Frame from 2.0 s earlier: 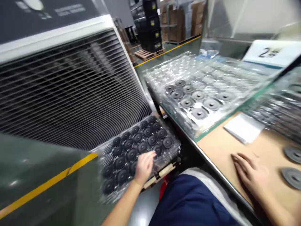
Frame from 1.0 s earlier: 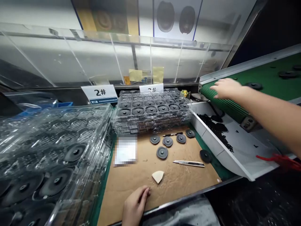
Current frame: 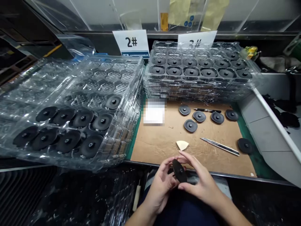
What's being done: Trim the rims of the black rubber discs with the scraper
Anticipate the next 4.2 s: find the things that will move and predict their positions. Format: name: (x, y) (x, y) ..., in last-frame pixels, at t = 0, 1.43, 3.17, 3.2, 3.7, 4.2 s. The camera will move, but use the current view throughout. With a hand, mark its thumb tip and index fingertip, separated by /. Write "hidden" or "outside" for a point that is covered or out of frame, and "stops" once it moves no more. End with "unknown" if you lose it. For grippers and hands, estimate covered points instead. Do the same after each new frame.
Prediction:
cream triangular scraper: (182, 145) (177, 170) (166, 167) (173, 159) (188, 152) (157, 182)
black rubber disc: (179, 171) (160, 170) (177, 184) (176, 182) (168, 174) (166, 172)
left hand: (176, 178)/(174, 157) (153, 178)/(158, 155) (175, 185)/(179, 170) (172, 186)/(178, 167) (158, 180)/(169, 158) (166, 184)/(166, 153)
right hand: (177, 186)/(179, 153) (180, 167)/(176, 163) (176, 171)/(167, 167) (179, 162)/(171, 158) (187, 160)/(184, 150) (174, 194)/(161, 181)

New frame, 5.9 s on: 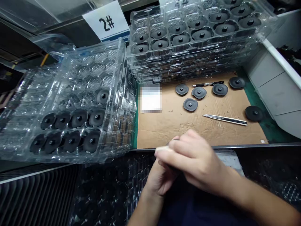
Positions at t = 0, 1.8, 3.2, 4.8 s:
cream triangular scraper: (161, 151) (154, 151) (175, 127) (175, 127)
black rubber disc: hidden (172, 168) (175, 165) outside
right hand: (177, 150)/(165, 148) (166, 147)/(157, 146) (180, 172)/(170, 160) (163, 119)/(156, 120)

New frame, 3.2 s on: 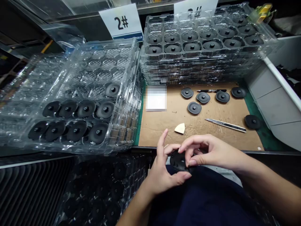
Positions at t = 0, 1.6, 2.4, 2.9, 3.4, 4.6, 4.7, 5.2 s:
cream triangular scraper: (180, 129) (180, 129) (180, 129) (180, 129) (180, 129) (180, 129) (180, 129) (176, 138)
black rubber disc: (181, 161) (223, 10) (222, 21) stops
black rubber disc: hidden hidden outside outside outside (176, 159) (167, 155) (162, 145)
left hand: (188, 174)/(165, 131) (226, 2)/(219, 5) unknown
right hand: (189, 165)/(178, 155) (167, 118)/(160, 118) (166, 116)/(164, 118) (219, 79)/(216, 77) unknown

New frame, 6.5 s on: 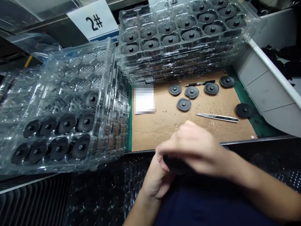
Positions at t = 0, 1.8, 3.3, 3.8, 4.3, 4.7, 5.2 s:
cream triangular scraper: hidden hidden hidden (180, 135) (148, 157) (165, 161) (176, 136)
black rubber disc: (178, 163) (166, 162) hidden (167, 159) (161, 148) (158, 153) (154, 163)
left hand: (170, 162)/(177, 140) (154, 162)/(169, 146) unknown
right hand: (176, 147)/(163, 145) (163, 149)/(152, 146) (167, 164)/(155, 166) (184, 133)/(178, 131) (163, 168)/(149, 161) (177, 167)/(162, 163) (179, 137)/(172, 133)

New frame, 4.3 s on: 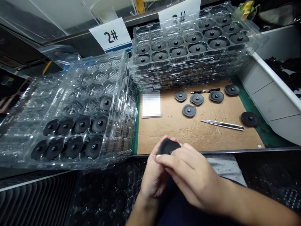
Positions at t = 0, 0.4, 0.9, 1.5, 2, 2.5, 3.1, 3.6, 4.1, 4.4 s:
cream triangular scraper: (159, 157) (174, 162) (184, 140) (164, 150) (189, 145) (188, 144) (163, 151) (193, 141) (160, 163) (189, 136)
black rubber disc: (168, 150) (166, 154) (161, 164) (162, 164) (157, 162) (165, 161) (168, 157) (168, 154) (168, 156) (162, 158)
left hand: (169, 161)/(168, 139) (165, 168)/(165, 138) (150, 172)/(164, 146) (155, 170)/(166, 154) (144, 169)/(159, 146) (153, 171)/(164, 146) (163, 169)/(165, 143) (164, 163)/(165, 140) (169, 158)/(168, 140) (152, 171)/(159, 143)
right hand: (172, 168)/(159, 160) (184, 168)/(171, 164) (185, 140)/(178, 136) (169, 157)/(157, 153) (188, 143)/(184, 141) (190, 148)/(184, 141) (178, 157)/(166, 152) (194, 145)/(187, 134) (171, 172)/(157, 165) (188, 136)/(182, 130)

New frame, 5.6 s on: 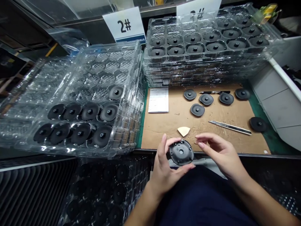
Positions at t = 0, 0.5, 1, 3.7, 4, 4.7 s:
black rubber disc: (181, 153) (192, 166) (204, 162) hidden hidden hidden
black rubber disc: hidden hidden hidden outside (238, 128) (183, 155)
left hand: (188, 166)/(167, 136) (203, 184)/(178, 132) (214, 187)/(189, 135) unknown
right hand: (199, 145)/(195, 138) (203, 172)/(194, 161) (223, 173)/(224, 173) outside (261, 125)/(224, 120) (186, 172)/(190, 140)

